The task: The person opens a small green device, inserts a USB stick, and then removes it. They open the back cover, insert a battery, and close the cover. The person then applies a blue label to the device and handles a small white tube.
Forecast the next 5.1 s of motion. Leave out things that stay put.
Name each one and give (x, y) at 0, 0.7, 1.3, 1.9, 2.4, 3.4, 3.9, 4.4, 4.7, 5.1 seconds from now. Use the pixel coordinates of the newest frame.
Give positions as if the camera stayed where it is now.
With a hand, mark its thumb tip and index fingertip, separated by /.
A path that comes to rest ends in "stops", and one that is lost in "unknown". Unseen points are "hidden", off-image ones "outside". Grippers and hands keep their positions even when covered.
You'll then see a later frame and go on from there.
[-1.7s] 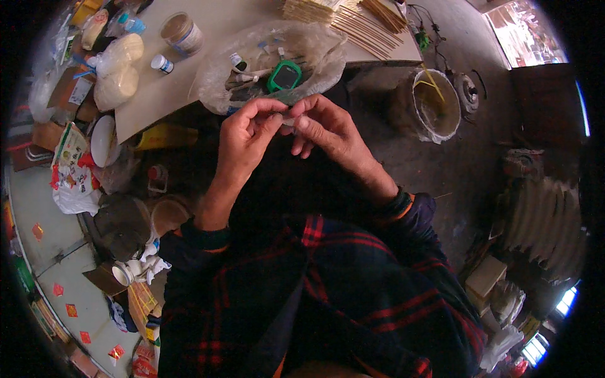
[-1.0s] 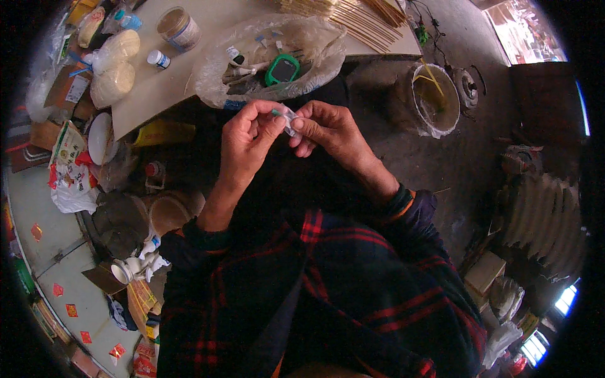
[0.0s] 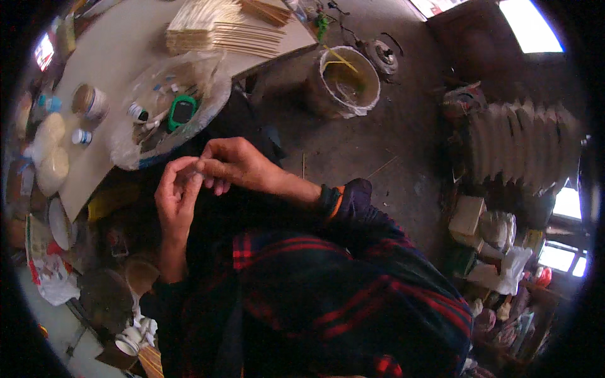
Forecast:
small clear plastic pouch: (198, 173) (199, 180) (210, 176) (213, 174) (212, 174) (211, 169) (216, 176) stops
left hand: (199, 175)/(194, 156) (201, 179)/(199, 173) (204, 179)/(199, 171) (213, 179)/(207, 173) (212, 178)/(210, 178) (215, 180)/(210, 180) (211, 178)/(211, 172) (207, 178)/(210, 177) (209, 179)/(210, 182) (212, 179)/(210, 177)
right hand: (201, 163)/(203, 170) (197, 167)/(205, 176) (217, 170)/(214, 178) (219, 173)/(219, 175) (219, 179)/(218, 178) (222, 179)/(223, 170) (227, 174)/(227, 180) (227, 175)/(231, 166) stops

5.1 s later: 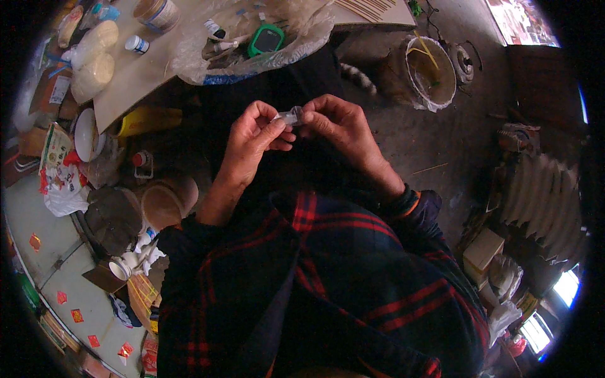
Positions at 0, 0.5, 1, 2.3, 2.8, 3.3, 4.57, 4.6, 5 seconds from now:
small clear plastic pouch: (289, 118) (292, 124) (295, 123) (301, 122) (303, 126) (304, 133) (305, 119) (306, 119) (320, 108)
small green-tipped strip: hidden hidden hidden hidden hidden hidden (326, 108) (328, 105) (338, 85)
left hand: (281, 119)/(278, 116) (290, 126)/(290, 123) (293, 128)/(291, 125) (297, 127)/(298, 122) (296, 128)/(297, 128) (299, 136)/(301, 136) (297, 125)/(299, 118) (298, 124)/(300, 116) (309, 113)/(308, 100)
right hand: (304, 120)/(305, 115) (302, 124)/(304, 120) (302, 129)/(309, 122) (311, 124)/(310, 125) (318, 122)/(311, 122) (315, 133)/(308, 125) (332, 110)/(328, 104) (335, 106)/(331, 100) (348, 87)/(340, 80)

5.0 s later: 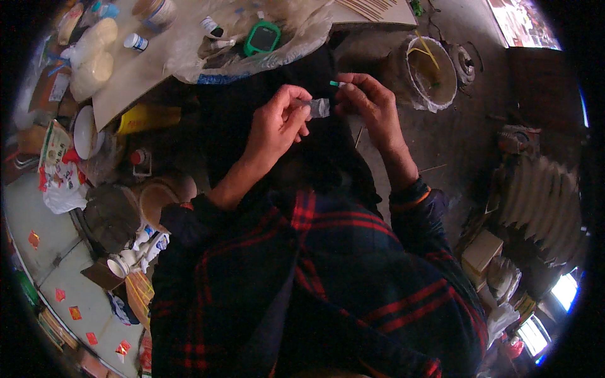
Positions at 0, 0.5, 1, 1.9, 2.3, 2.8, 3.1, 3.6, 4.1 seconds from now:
small clear plastic pouch: (318, 108) (314, 95) stops
small green-tipped strip: (337, 84) (335, 85) (333, 83) (304, 80) (305, 84) (318, 84) (315, 88) (311, 92) hidden
green handheld meter: (263, 38) (263, 38) (270, 40) (278, 109) (280, 110) (283, 112) (284, 113) (285, 116) (288, 120)
left hand: (307, 112)/(306, 100) (264, 55)/(265, 40) (261, 39)/(253, 30) (266, 87)/(272, 81) (266, 88)/(275, 84) (266, 91)/(277, 86) (267, 91)/(279, 87) (268, 93)/(281, 89) (269, 98)/(284, 95)
right hand: (347, 87)/(339, 79) (345, 86)/(338, 81) (345, 84)/(338, 79) (319, 76)/(312, 67) (319, 78)/(314, 70) (333, 66)/(321, 76) (327, 69)/(320, 80) (315, 80)/(319, 88) (313, 87)/(315, 95)

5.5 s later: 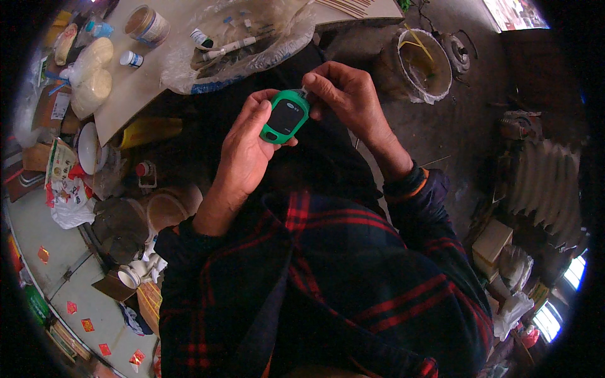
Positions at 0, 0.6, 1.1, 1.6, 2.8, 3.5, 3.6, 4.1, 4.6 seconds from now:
small green-tipped strip: (303, 92) (300, 93) (302, 88) (303, 89) (330, 97) (324, 93) (324, 93) (321, 92) (318, 94)
green handheld meter: (285, 117) (285, 120) (284, 117) (285, 117) (297, 139) stops
left hand: (261, 99)/(278, 94) (261, 103)/(278, 97) (260, 101)/(278, 96) (260, 101)/(279, 95) (296, 110)/(293, 87) (302, 107)/(299, 87) (302, 107)/(300, 86) (300, 107)/(296, 89) (301, 107)/(297, 91)
right hand: (307, 79)/(307, 86) (304, 86)/(304, 90) (309, 75)/(299, 76) (311, 73)/(301, 79) (339, 87)/(334, 90) (336, 86)/(331, 87) (335, 86)/(330, 87) (329, 84)/(325, 87) (325, 87)/(324, 89)

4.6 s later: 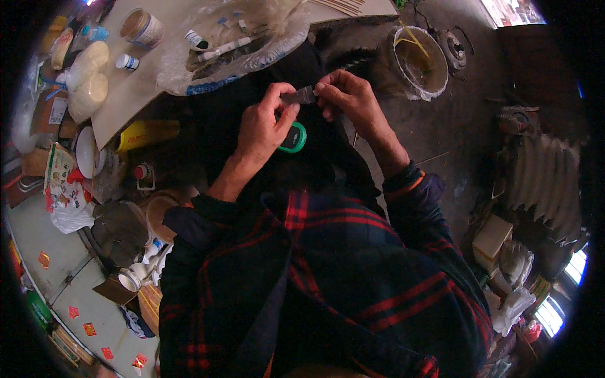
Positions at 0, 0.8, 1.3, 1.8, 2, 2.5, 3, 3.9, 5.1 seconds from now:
small clear plastic pouch: (300, 96) (300, 97) (303, 98) (301, 96) (300, 98) (298, 97) (297, 100) (290, 105) (274, 69)
green handheld meter: (292, 138) (292, 138) (292, 138) (292, 138) (292, 138) (292, 138) (292, 138) (292, 138) (268, 118)
left hand: (296, 106)/(292, 91) (299, 106)/(293, 93) (299, 104)/(293, 92) (298, 100)/(293, 89) (301, 104)/(302, 98) (301, 102)/(300, 97) (298, 103)/(299, 100) (290, 105)/(293, 99) (258, 103)/(266, 92)
right hand: (320, 85)/(320, 88) (319, 89)/(319, 91) (321, 85)/(310, 86) (319, 89)/(315, 82) (315, 92)/(313, 80) (311, 100)/(315, 93) (305, 110)/(307, 103) (301, 106)/(308, 100) (293, 71)/(291, 62)

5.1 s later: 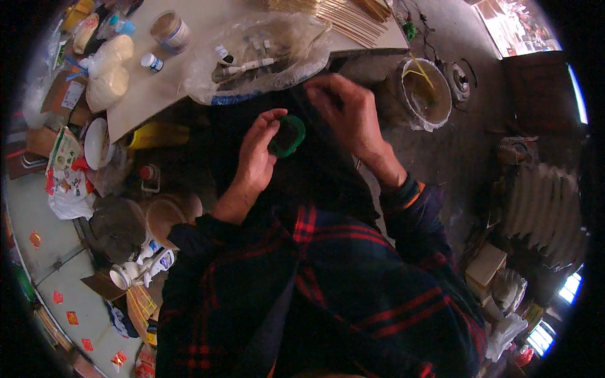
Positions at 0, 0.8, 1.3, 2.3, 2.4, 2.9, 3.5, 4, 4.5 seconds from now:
green handheld meter: (286, 136) (296, 141) (296, 140) (280, 130) stops
white pen-shaped tube: (249, 66) (249, 66) (249, 59) (251, 39) stops
left hand: (274, 122)/(283, 112) (290, 129)/(295, 119) (289, 126)/(298, 119) (258, 117)/(293, 115) (255, 117)/(291, 116) (251, 119)/(283, 107) (256, 120)/(285, 113) (254, 119)/(284, 117) (251, 116)/(285, 106)
right hand: (312, 95)/(311, 87) (262, 47)/(253, 42) (263, 62)/(255, 54) (311, 122)/(309, 106) (309, 119)/(305, 103) (297, 137)/(297, 115) (286, 151)/(287, 129) (287, 149)/(296, 138) (288, 153)/(292, 142)

